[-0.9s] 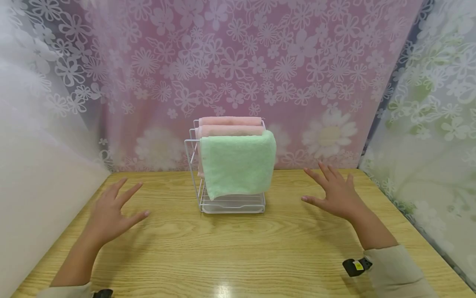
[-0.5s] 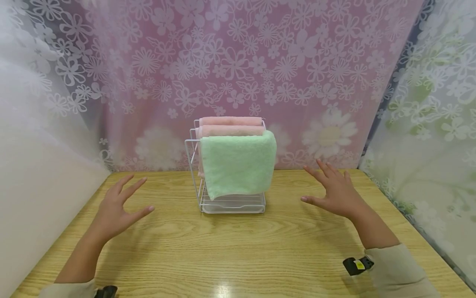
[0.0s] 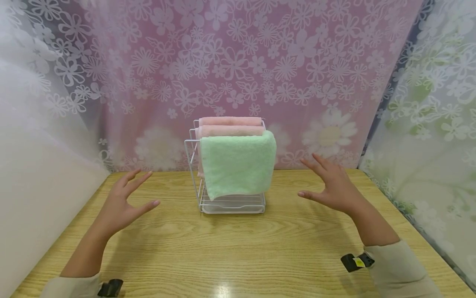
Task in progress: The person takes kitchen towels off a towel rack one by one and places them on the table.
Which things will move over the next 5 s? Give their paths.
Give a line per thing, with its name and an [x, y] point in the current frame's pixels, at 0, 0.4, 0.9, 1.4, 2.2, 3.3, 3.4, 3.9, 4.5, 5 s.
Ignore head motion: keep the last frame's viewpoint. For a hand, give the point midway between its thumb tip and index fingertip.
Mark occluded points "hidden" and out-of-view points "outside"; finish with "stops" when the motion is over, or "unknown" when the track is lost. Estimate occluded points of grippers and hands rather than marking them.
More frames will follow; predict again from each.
left hand: [161, 187] [165, 182] [172, 174] [177, 168] [191, 155] [198, 138] [198, 139] [200, 142] stops
right hand: [304, 176] [301, 172] [297, 168] [290, 163] [276, 152] [259, 144] [257, 144] [255, 142] stops

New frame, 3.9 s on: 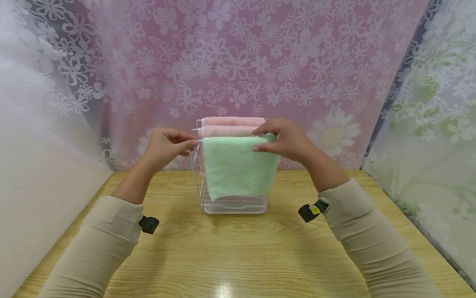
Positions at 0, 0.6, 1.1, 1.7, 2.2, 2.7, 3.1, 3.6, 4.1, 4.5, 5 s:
light green towel: [239, 166] [237, 166] [240, 165] [247, 162] [253, 159] [255, 158] [259, 156] [263, 155] [269, 156] [273, 155] [277, 154]
right hand: [257, 142] [255, 144] [258, 141] [266, 135] [272, 133] [275, 132] [279, 131] [286, 132] [293, 132] [301, 132] [307, 130]

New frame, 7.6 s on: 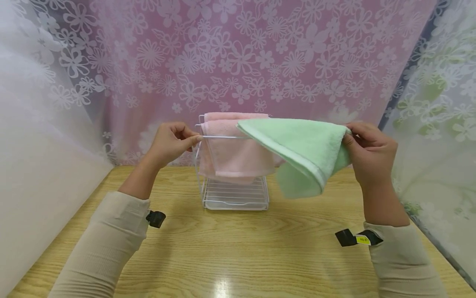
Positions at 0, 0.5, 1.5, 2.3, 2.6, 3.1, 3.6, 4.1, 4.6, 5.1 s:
light green towel: [304, 151] [332, 160] [321, 177] [305, 194] [306, 191] [309, 192] [313, 192] [310, 192] [306, 192] [306, 193]
right hand: [346, 131] [363, 130] [337, 149] [318, 164] [320, 164] [323, 164] [327, 163] [322, 164] [318, 164] [321, 158]

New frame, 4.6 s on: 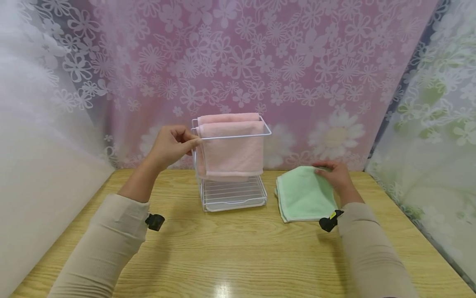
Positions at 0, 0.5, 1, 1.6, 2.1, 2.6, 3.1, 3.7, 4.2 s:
right hand: [318, 167] [321, 161] [314, 157] [307, 152] [299, 141] [286, 130] [275, 125] [264, 125] [254, 124]

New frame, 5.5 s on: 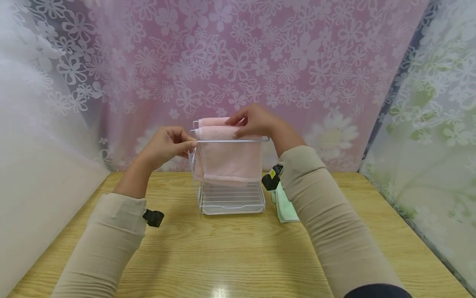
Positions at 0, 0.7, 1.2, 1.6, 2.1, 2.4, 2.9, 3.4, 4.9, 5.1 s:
pink towel: [231, 153] [231, 153] [232, 147] [234, 143] [236, 139] [237, 137] [240, 136] [243, 134] [249, 126] [250, 126]
right hand: [235, 131] [236, 130] [236, 121] [238, 114] [242, 110] [244, 108] [248, 107] [252, 108] [267, 107] [269, 107]

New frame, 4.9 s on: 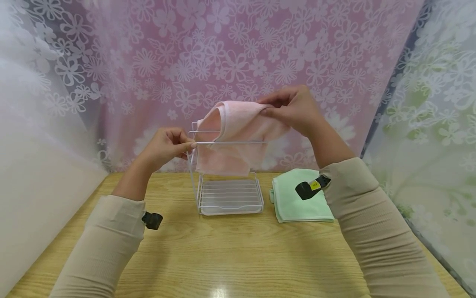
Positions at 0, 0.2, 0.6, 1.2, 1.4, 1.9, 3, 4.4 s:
pink towel: [246, 127] [247, 126] [250, 125] [254, 123] [255, 122] [262, 117] [283, 113] [320, 119]
right hand: [264, 108] [267, 107] [273, 107] [279, 105] [283, 103] [292, 98] [319, 88] [356, 93]

